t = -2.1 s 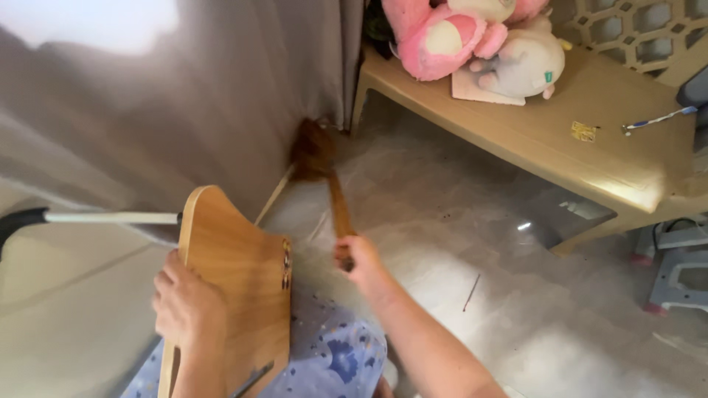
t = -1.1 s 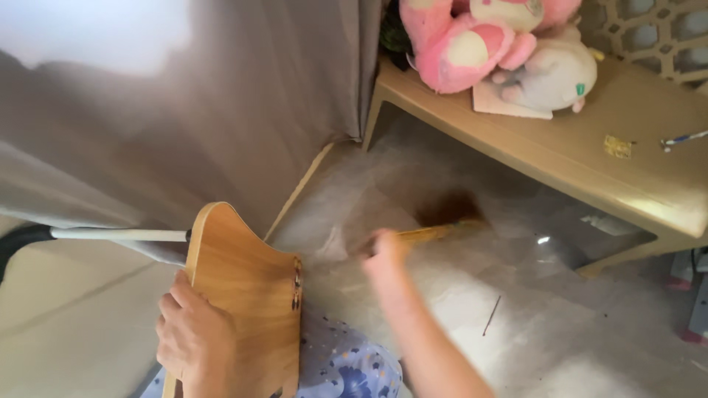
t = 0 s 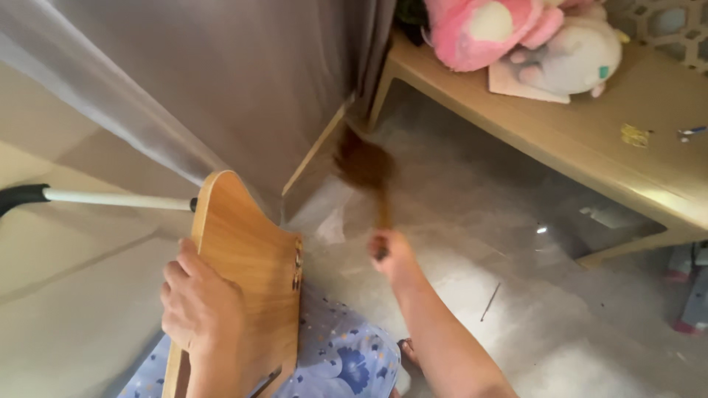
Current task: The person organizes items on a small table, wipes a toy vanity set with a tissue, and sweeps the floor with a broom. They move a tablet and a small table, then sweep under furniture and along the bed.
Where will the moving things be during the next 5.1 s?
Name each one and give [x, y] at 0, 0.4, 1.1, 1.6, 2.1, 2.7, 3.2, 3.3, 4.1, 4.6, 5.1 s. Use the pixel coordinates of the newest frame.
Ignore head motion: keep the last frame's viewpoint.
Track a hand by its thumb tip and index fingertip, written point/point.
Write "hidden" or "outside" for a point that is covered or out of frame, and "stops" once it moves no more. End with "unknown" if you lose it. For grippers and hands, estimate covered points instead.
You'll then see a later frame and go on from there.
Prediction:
grass broom with yellow handle: [382, 199] [469, 211] [407, 160] [413, 178] [419, 189] [424, 190] [412, 189] [390, 170] [412, 166] [395, 169] [384, 165]
wooden folding lap table: [251, 298] [255, 301] [248, 276] [238, 268] [255, 264] [255, 267] [256, 268] [257, 269] [265, 262] [247, 257] [265, 252]
left hand: [215, 279]/[187, 246] [217, 273]/[191, 252] [206, 242]/[185, 216] [207, 204]/[188, 191] [216, 207]/[196, 186] [218, 209]/[196, 182] [218, 204]/[198, 188] [220, 205]/[199, 189] [224, 204]/[208, 193] [218, 200]/[203, 188] unknown
right hand: [380, 232]/[384, 236] [385, 236]/[410, 230] [385, 185]/[383, 186] [374, 206]/[378, 207] [380, 222]/[384, 221] [385, 218]/[388, 219] [372, 220]/[378, 221] [365, 210]/[370, 207] [402, 186]/[403, 188] [398, 191]/[397, 192] [377, 194]/[384, 184]

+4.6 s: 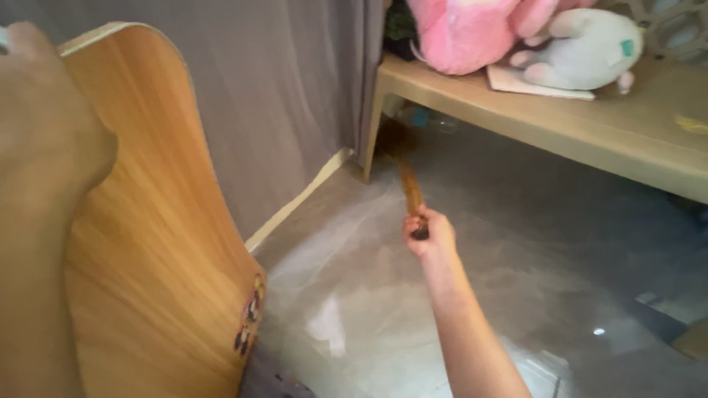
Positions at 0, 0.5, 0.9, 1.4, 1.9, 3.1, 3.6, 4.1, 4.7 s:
grass broom with yellow handle: [407, 177] [392, 164] [404, 139] [382, 154] [451, 199] [556, 290] [434, 164] [446, 188] [481, 217]
wooden folding lap table: [144, 249] [178, 239] [204, 231] [211, 229] [139, 315] [213, 268] [182, 266] [203, 249] [223, 243]
clear plastic bottle with blue label: [424, 118] [424, 118] [424, 118] [418, 125] [459, 145] [454, 143] [454, 143] [454, 143] hidden
right hand: [415, 208]/[414, 210] [385, 206]/[394, 193] [399, 157]/[400, 156] [365, 181]/[368, 181] [411, 213]/[415, 215] [483, 311]/[490, 313] [417, 183]/[418, 185] [401, 191]/[400, 193] [451, 228]/[452, 231]

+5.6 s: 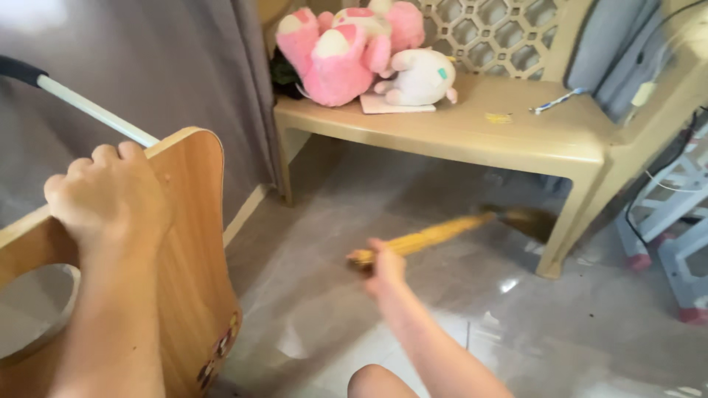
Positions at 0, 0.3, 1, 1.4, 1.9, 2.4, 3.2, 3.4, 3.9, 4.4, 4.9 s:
grass broom with yellow handle: [451, 230] [360, 205] [521, 260] [415, 215] [572, 359] [459, 317] [482, 221] [292, 170] [515, 263] [462, 182] [440, 193]
wooden folding lap table: [155, 287] [159, 279] [170, 244] [187, 294] [192, 322] [146, 318] [124, 274] [125, 252] [202, 199] [257, 158] [291, 174]
left hand: [152, 172]/[120, 168] [156, 176]/[104, 177] [181, 190]/[138, 173] [177, 308]/[144, 284] [188, 353]/[170, 347] [99, 296]/[91, 285] [31, 234]/[15, 220] [40, 228]/[33, 214] [159, 204]/[141, 197] [261, 161]/[252, 149] [296, 165]/[296, 162]
right hand: [374, 243]/[374, 245] [355, 248]/[356, 249] [495, 279]/[499, 280] [362, 314]/[390, 296] outside outside [401, 269]/[396, 283] [326, 228]/[326, 232] [477, 250]/[471, 250] [430, 176]/[431, 179] [419, 203]/[423, 202]

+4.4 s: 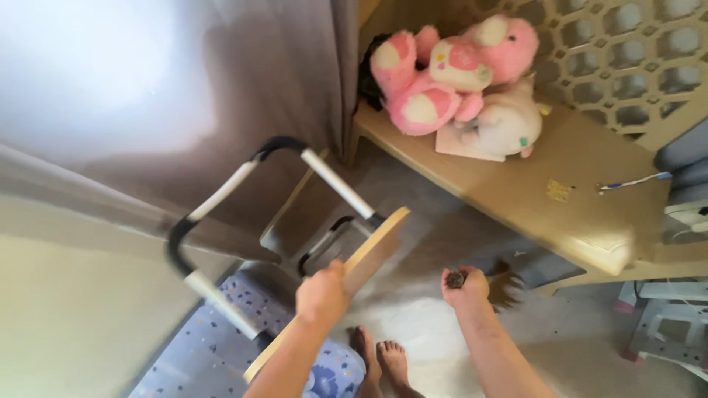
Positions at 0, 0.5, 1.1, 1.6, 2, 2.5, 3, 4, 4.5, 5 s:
grass broom with yellow handle: [487, 287] [465, 288] [463, 295] [419, 286] [408, 307] [451, 283] [495, 274] [433, 279] [399, 254] [390, 169]
wooden folding lap table: [337, 287] [356, 251] [349, 243] [388, 281] [381, 284] [401, 264] [429, 244] [403, 254] [391, 216] [342, 152]
left hand: [340, 291]/[335, 276] [361, 245]/[361, 237] [327, 239]/[324, 230] [404, 300]/[397, 278] [353, 364]/[356, 356] [255, 272]/[246, 284] [279, 251]/[316, 260] [335, 262]/[323, 270] [369, 266]/[366, 259] [333, 153]/[330, 156]
right hand: [464, 269]/[464, 270] [446, 289]/[450, 287] [446, 299]/[446, 299] [403, 257]/[394, 274] [395, 285]/[399, 287] [422, 254]/[434, 259] [462, 238]/[475, 244] [418, 253]/[424, 259] [386, 225]/[390, 231] [432, 138]/[420, 148]

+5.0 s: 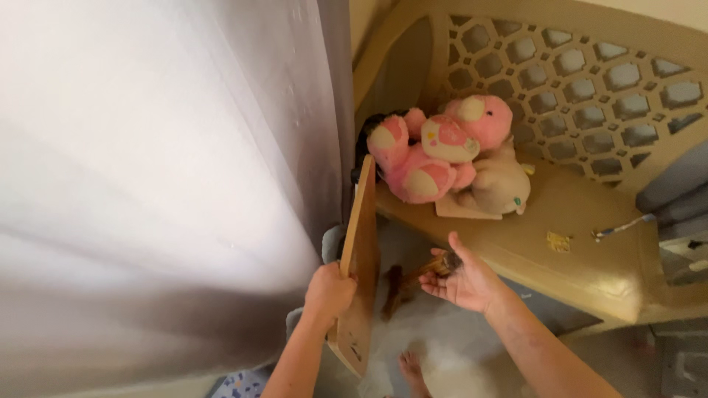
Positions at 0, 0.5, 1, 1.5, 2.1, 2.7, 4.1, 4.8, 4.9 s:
grass broom with yellow handle: [412, 281] [413, 246] [387, 246] [378, 236] [385, 229] [341, 187] [366, 217] [367, 233] [356, 230]
wooden folding lap table: [361, 271] [323, 211] [322, 184] [313, 190] [308, 200] [305, 222] [320, 188] stops
left hand: [353, 276]/[349, 275] [319, 207]/[317, 207] [313, 209]/[309, 209] [305, 220]/[300, 212] [295, 232]/[291, 218] [291, 233]/[293, 226] [313, 190]/[303, 178] [326, 262]/[313, 236] [353, 278]/[338, 251]
right hand: [450, 247]/[438, 255] [410, 224]/[421, 220] [364, 213]/[366, 207] [350, 196]/[352, 186] [360, 194]/[365, 179] [311, 170]/[302, 167] [382, 217]/[380, 208] [366, 225]/[370, 221] [349, 242]/[349, 234]

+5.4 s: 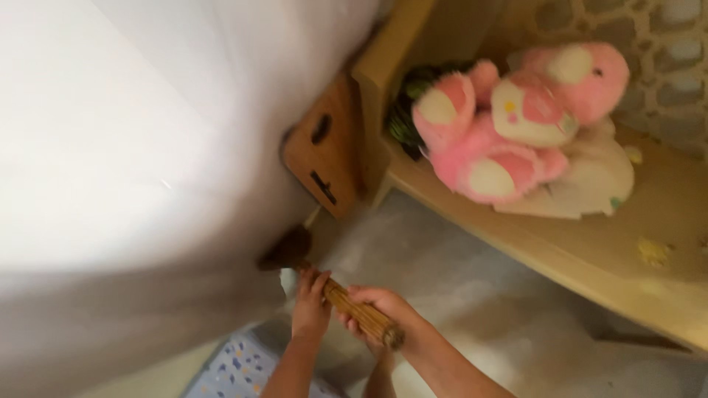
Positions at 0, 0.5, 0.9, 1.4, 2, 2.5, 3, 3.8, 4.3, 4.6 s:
grass broom with yellow handle: [332, 291] [517, 386] [435, 337] outside [458, 309] outside outside outside outside outside
left hand: [329, 298]/[326, 269] [404, 391]/[387, 349] [368, 310]/[358, 304] [412, 356]/[401, 349] [391, 340]/[383, 336] [419, 369]/[411, 358] outside outside outside outside
right hand: [353, 296]/[346, 288] [505, 381]/[505, 379] [404, 392]/[410, 360] outside [431, 370]/[448, 346] outside outside outside outside outside

